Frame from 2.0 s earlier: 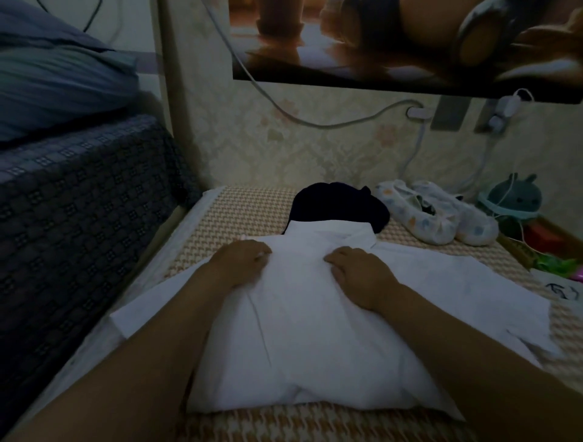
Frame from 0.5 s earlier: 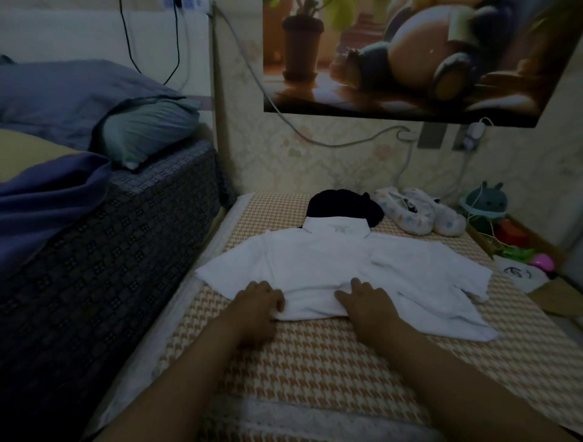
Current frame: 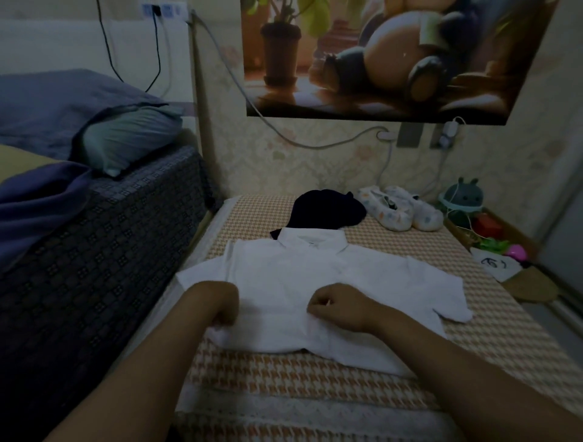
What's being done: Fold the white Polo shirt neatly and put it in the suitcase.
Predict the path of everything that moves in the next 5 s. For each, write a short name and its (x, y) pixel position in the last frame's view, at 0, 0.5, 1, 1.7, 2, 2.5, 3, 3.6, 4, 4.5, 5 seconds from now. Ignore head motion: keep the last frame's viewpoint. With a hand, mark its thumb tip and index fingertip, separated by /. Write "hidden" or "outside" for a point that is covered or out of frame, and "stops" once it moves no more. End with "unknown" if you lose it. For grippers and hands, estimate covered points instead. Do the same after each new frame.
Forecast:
white polo shirt: (314, 296) (334, 306) (328, 308) (324, 305) (322, 300) (320, 296) (317, 292) (308, 293) (299, 294) (302, 291) (309, 296)
left hand: (222, 321)/(215, 325) (326, 278)/(330, 260) (332, 262)/(325, 249) (321, 247)/(321, 240) (325, 258)/(326, 237) (375, 327)/(362, 297) (292, 319)/(282, 293) (241, 258)/(238, 261) (240, 244)/(241, 249) (257, 254)/(256, 246) (297, 274)/(288, 254)
right hand: (310, 310)/(307, 311) (418, 264)/(416, 260) (411, 254)/(410, 253) (398, 258)/(391, 247) (407, 280)/(403, 269) (430, 311)/(445, 279) (351, 328)/(338, 305) (274, 250)/(271, 240) (271, 240)/(276, 241) (264, 246)/(263, 234) (328, 267)/(333, 251)

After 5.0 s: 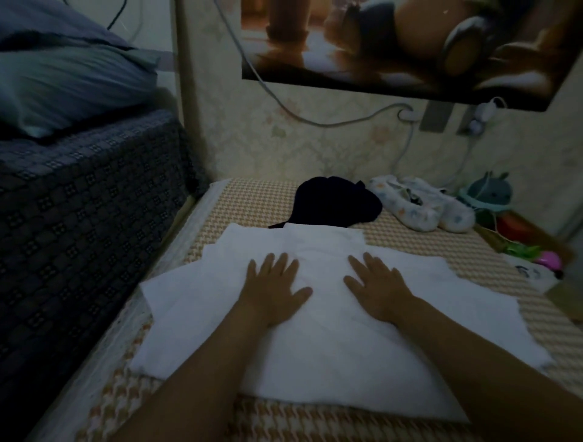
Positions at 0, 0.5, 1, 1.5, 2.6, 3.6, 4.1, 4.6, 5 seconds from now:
white polo shirt: (321, 314) (309, 314) (334, 312) (348, 306) (315, 313) (298, 294) (278, 302) (279, 308) (275, 310)
left hand: (307, 287)/(294, 258) (399, 333)/(384, 291) (531, 365)/(507, 327) (520, 324)/(508, 333) (480, 377)/(494, 372) (382, 328)/(380, 349) (353, 318)/(344, 281) (362, 387)/(347, 291) (350, 405)/(336, 306)
right hand: (347, 278)/(351, 256) (426, 309)/(423, 288) (486, 305)/(494, 280) (506, 278)/(507, 282) (426, 289)/(410, 270) (373, 246)/(395, 221) (338, 277)/(344, 253) (325, 262)/(320, 239) (321, 275)/(321, 250)

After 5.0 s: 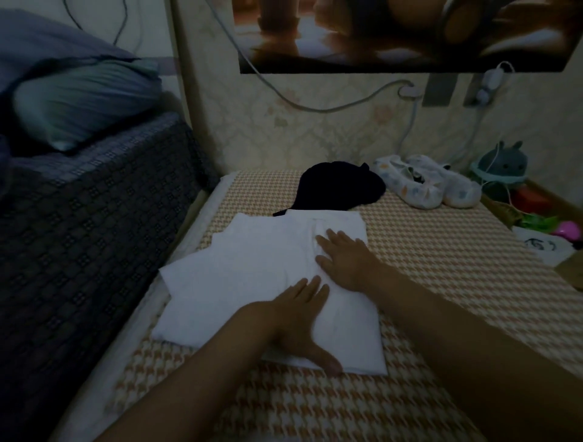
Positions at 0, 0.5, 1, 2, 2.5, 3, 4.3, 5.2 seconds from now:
white polo shirt: (275, 287) (274, 287) (264, 286) (266, 289) (273, 286) (290, 287) (326, 291) (327, 291)
left hand: (337, 364)/(329, 282) (170, 275)/(171, 268) (138, 245)/(138, 241) (185, 288)/(185, 278) (189, 291)/(188, 282) (211, 280)/(210, 278) (329, 286)/(316, 292) (311, 256)/(302, 230)
right hand: (318, 255)/(320, 232) (215, 252)/(210, 244) (211, 259)/(216, 227) (240, 252)/(226, 256) (230, 259)/(217, 256) (249, 236)/(235, 218) (347, 249)/(346, 241) (341, 249)/(336, 225)

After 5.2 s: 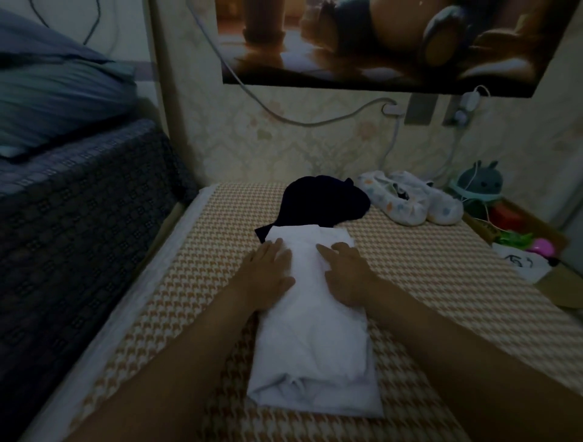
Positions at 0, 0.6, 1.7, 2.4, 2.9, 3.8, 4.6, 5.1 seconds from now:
white polo shirt: (312, 314) (311, 320) (315, 320) (321, 324) (323, 332) (322, 325) (332, 320) (321, 329)
left hand: (296, 277)/(286, 248) (252, 371)/(251, 372) (279, 385)/(298, 366) (343, 363)/(346, 326) (305, 402)/(297, 306) (289, 388)/(290, 317) (315, 300)/(312, 287) (314, 308)/(295, 281)
right hand: (327, 268)/(322, 243) (325, 366)/(304, 316) (338, 375)/(334, 360) (358, 305)/(363, 302) (339, 398)/(332, 312) (348, 379)/(333, 315) (355, 290)/(359, 263) (331, 312)/(326, 281)

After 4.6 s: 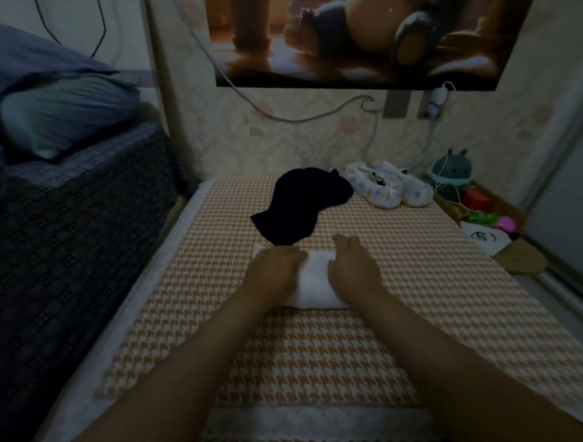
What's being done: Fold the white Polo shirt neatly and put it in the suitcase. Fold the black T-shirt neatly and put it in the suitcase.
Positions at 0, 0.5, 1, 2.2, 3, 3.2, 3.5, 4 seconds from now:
white polo shirt: (312, 279) (304, 287) (299, 312) (421, 292) (466, 270) (472, 276) (466, 282) (484, 277)
left hand: (299, 265)/(297, 257) (299, 273)/(284, 254) (291, 270)/(264, 260) (415, 288)/(407, 264) (472, 267)/(459, 262) (473, 253)/(464, 254) (484, 254)/(465, 249) (388, 237)/(383, 220)
right hand: (332, 258)/(336, 237) (312, 274)/(310, 253) (300, 294)/(316, 290) (420, 271)/(442, 237) (470, 307)/(482, 254) (483, 301)/(485, 257) (487, 275)/(498, 258) (406, 245)/(408, 233)

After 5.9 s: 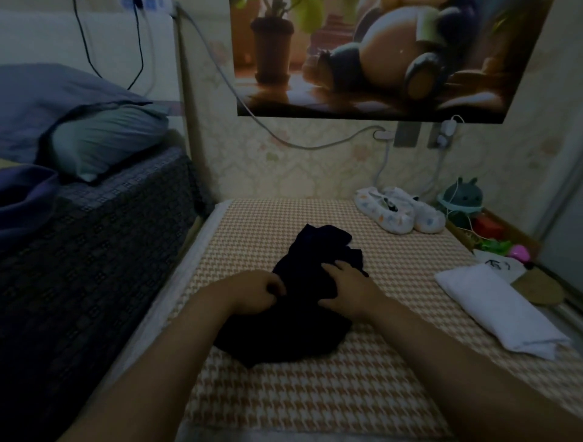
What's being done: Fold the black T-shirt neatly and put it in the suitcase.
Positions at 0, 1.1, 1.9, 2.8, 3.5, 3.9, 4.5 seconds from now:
black T-shirt with tree print: (301, 296) (295, 312) (316, 324) (306, 313) (305, 295) (304, 291) (302, 235)
left hand: (278, 301)/(285, 294) (249, 300)/(244, 302) (279, 285)/(276, 280) (281, 277)/(284, 264) (259, 261)/(260, 254) (249, 278)/(253, 276) (283, 209)/(277, 179)
right hand: (321, 299)/(322, 267) (327, 339)/(326, 333) (391, 287)/(397, 290) (331, 285)/(327, 272) (367, 264)/(364, 262) (357, 279)/(360, 287) (332, 224)/(332, 200)

